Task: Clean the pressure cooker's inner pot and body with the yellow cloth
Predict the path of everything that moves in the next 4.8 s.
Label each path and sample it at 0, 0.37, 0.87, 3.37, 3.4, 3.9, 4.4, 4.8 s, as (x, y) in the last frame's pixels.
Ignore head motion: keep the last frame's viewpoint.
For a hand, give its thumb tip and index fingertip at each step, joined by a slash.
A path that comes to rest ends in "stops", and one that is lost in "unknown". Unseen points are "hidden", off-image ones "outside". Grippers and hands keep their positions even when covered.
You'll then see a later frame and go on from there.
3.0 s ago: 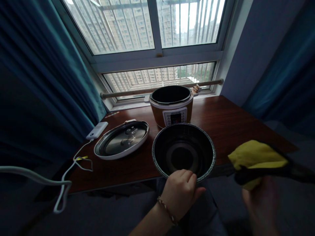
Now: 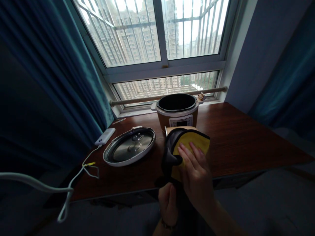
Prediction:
gold inner pot with black lining: (181, 154) (186, 158) (185, 154) (186, 136) (186, 136) (185, 158) (182, 145) (180, 140)
yellow cloth with dark backing: (183, 149) (206, 155) (206, 157) (188, 160) (188, 160) (209, 156) (201, 163) (202, 156)
left hand: (173, 186)/(178, 191) (176, 196)/(182, 190) (176, 189)/(178, 174) (176, 198)/(182, 187) (176, 198)/(182, 187) (179, 197)/(184, 185) (176, 201)/(178, 186) (194, 213)/(195, 192)
right hand: (183, 166)/(176, 149) (210, 157)/(208, 145) (209, 166)/(209, 152) (185, 176)/(174, 160) (186, 174)/(175, 160) (215, 153)/(210, 148) (205, 169)/(201, 153) (190, 179)/(191, 164)

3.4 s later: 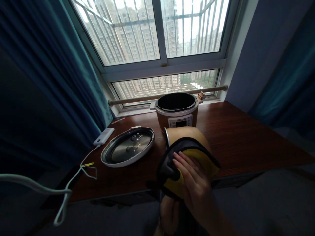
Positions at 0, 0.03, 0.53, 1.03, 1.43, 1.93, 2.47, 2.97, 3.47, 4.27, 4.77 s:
gold inner pot with black lining: (186, 136) (186, 136) (184, 159) (182, 145) (179, 141) (197, 160) (199, 157) (191, 137) (196, 143) (203, 154) (203, 157)
yellow cloth with dark backing: (187, 163) (187, 163) (210, 158) (201, 166) (202, 159) (223, 139) (214, 123) (216, 146) (212, 146) (192, 139) (191, 144)
left hand: (175, 201)/(181, 189) (175, 201)/(181, 189) (178, 200)/(183, 187) (175, 204)/(177, 189) (193, 217)/(195, 195) (171, 181)/(168, 187) (221, 194)/(221, 200) (227, 185)/(231, 189) (241, 174)/(242, 154) (193, 130)/(191, 123) (202, 127)/(204, 123)
right hand: (184, 179)/(173, 163) (186, 178)/(174, 162) (216, 155)/(211, 149) (206, 173)/(201, 156) (189, 183)/(190, 168) (230, 147)/(223, 138) (222, 127)/(216, 121) (210, 157)/(211, 144) unknown

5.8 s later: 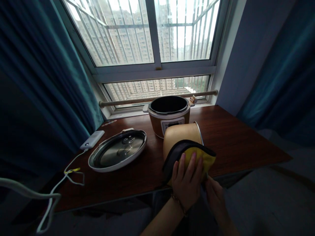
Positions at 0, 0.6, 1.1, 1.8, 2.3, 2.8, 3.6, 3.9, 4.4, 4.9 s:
gold inner pot with black lining: (182, 136) (184, 146) (184, 153) (184, 146) (184, 156) (188, 149) (187, 153) (188, 153) (189, 146) (190, 153)
yellow cloth with dark backing: (190, 159) (179, 168) (172, 177) (190, 170) (170, 172) (175, 164) (172, 173) (173, 174) (197, 172) (173, 171)
left hand: (199, 174)/(202, 161) (184, 182)/(189, 173) (175, 183)/(169, 173) (206, 187)/(206, 174) (166, 172)/(158, 158) (183, 180)/(181, 165) (168, 171)/(165, 159) (170, 173)/(164, 162) (207, 189)/(208, 177) (169, 170)/(168, 159)
right hand: (205, 180)/(198, 177) (205, 163)/(195, 163) (203, 178)/(196, 170) (207, 178)/(202, 181) (200, 164)/(191, 162) (206, 174)/(200, 180) (207, 152)/(196, 153) (209, 175)/(202, 177) (210, 172)/(206, 172) (212, 156)/(201, 156)

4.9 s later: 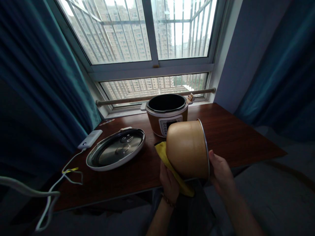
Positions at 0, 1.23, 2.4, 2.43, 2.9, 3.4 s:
gold inner pot with black lining: (188, 149) (190, 150) (191, 151) (192, 151) (209, 156) (198, 159)
yellow cloth with dark backing: (171, 168) (174, 164) (174, 173) (174, 175) (181, 168) (183, 166)
left hand: (167, 167)/(166, 156) (172, 165)/(166, 152) (167, 163)/(167, 157) (165, 161)/(167, 158) (179, 177)/(183, 172) (190, 177)/(192, 168)
right hand: (208, 152)/(198, 152) (209, 149)/(200, 151) (210, 154)/(203, 154) (211, 155)/(205, 155) (242, 171)/(239, 164) (217, 176)/(211, 168)

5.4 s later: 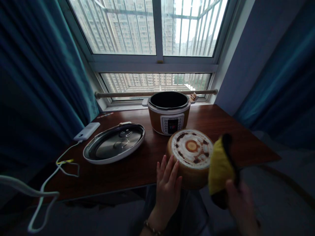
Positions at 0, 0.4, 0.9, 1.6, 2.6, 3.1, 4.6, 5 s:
gold inner pot with black lining: (192, 156) (192, 149) (191, 154) (189, 153) (193, 149) (194, 150) (191, 151) (191, 151)
yellow cloth with dark backing: hidden (196, 160) (208, 143) (194, 131) (202, 172) (186, 160) (177, 174) (166, 188)
left hand: (175, 177)/(178, 162) (180, 173)/(184, 160) (181, 172)/(185, 159) (180, 171)/(184, 159) (178, 172)/(180, 158) (180, 192)/(181, 178) (158, 174)/(161, 175) (146, 173)/(149, 174)

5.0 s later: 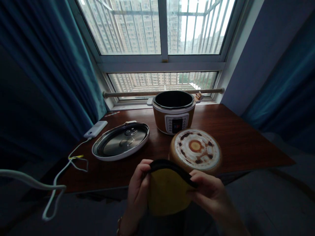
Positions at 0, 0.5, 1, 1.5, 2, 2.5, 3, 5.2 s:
gold inner pot with black lining: (195, 153) (199, 160) (200, 159) (198, 156) (196, 156) (195, 156) (196, 158) (193, 154)
yellow cloth with dark backing: (169, 187) (183, 158) (185, 152) (180, 141) (167, 153) (169, 149) (188, 149) (196, 195)
left hand: (150, 171)/(153, 172) (170, 145)/(169, 140) (190, 173)/(197, 161) (182, 141)/(188, 138) (176, 135)/(182, 138) (175, 132)/(177, 131) (208, 161)/(214, 155) unknown
right hand: (187, 193)/(188, 186) (202, 150)/(210, 140) (217, 155)/(221, 146) (217, 154)/(220, 145) (218, 153)/(220, 145) (217, 153)/(219, 145) (217, 153)/(218, 144) (214, 195)/(214, 191)

